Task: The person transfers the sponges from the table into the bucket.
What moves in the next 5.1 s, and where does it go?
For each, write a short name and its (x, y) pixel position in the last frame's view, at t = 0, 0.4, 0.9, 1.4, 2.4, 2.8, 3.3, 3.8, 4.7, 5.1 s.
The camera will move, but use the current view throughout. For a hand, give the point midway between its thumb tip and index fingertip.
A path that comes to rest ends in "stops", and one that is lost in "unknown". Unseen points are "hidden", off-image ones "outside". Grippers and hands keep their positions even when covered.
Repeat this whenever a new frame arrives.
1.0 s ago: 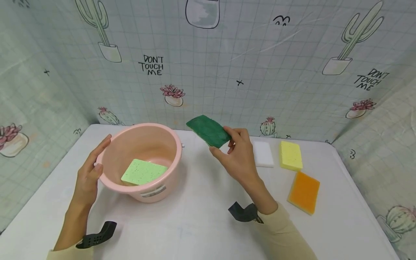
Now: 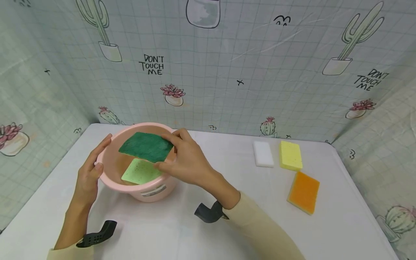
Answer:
dark green scouring sponge: (146, 147) (134, 163) (142, 167) (146, 168) stops
right hand: (157, 150) (144, 162) (134, 161) (148, 155) (204, 148) (232, 148) (251, 151) (261, 157) (263, 159) (262, 160)

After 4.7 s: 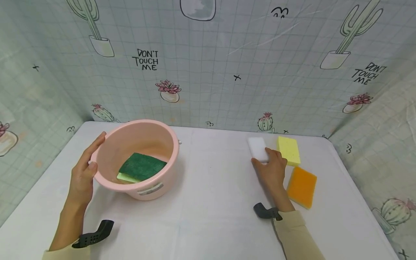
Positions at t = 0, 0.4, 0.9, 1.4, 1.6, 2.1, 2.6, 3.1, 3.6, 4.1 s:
white sponge: (258, 149) (256, 148) (255, 146) (249, 139) (244, 135) (222, 127) (196, 121) (166, 124) (145, 133) (145, 136)
right hand: (260, 155) (260, 156) (258, 152) (252, 147) (247, 144) (227, 135) (202, 132) (175, 134) (152, 141) (153, 143)

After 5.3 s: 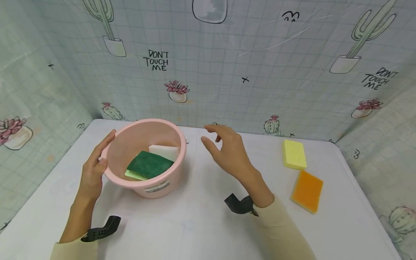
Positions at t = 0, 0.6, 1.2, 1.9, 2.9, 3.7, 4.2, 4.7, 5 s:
yellow sponge: (294, 154) (294, 154) (294, 154) (294, 154) (295, 152) (290, 146) (276, 138) (260, 129) (248, 124)
right hand: (202, 134) (255, 134) (287, 143) (295, 152) (294, 158) (294, 150) (280, 142) (265, 134) (253, 129)

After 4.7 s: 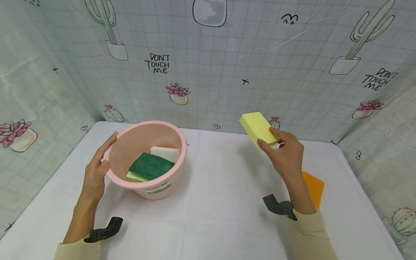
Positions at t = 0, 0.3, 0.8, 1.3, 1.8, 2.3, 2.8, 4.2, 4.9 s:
yellow sponge: (259, 130) (247, 124) (215, 123) (173, 133) (147, 148) (144, 159) (141, 163) (145, 165) (145, 165)
right hand: (265, 135) (253, 131) (221, 130) (180, 140) (155, 153) (150, 166) (146, 174) (198, 143) (255, 156)

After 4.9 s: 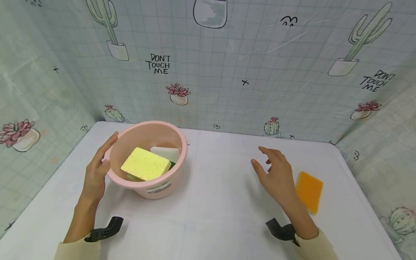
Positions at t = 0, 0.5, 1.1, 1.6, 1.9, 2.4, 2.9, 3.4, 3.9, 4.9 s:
orange sponge: (309, 192) (309, 192) (309, 192) (308, 190) (307, 189) (303, 189) (296, 187) (276, 175) (256, 161) (203, 136)
right hand: (255, 156) (291, 171) (305, 187) (309, 196) (308, 199) (309, 199) (301, 194) (283, 182) (262, 168) (211, 144)

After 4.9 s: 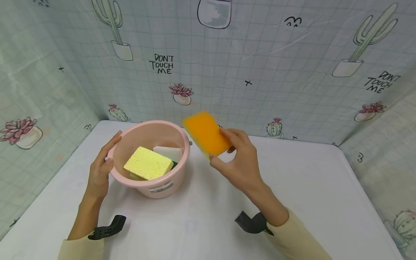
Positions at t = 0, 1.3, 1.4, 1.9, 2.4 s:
orange sponge: (207, 135) (146, 149) (145, 151) (142, 158) (146, 159)
right hand: (214, 144) (155, 153) (154, 156) (147, 165) (156, 158)

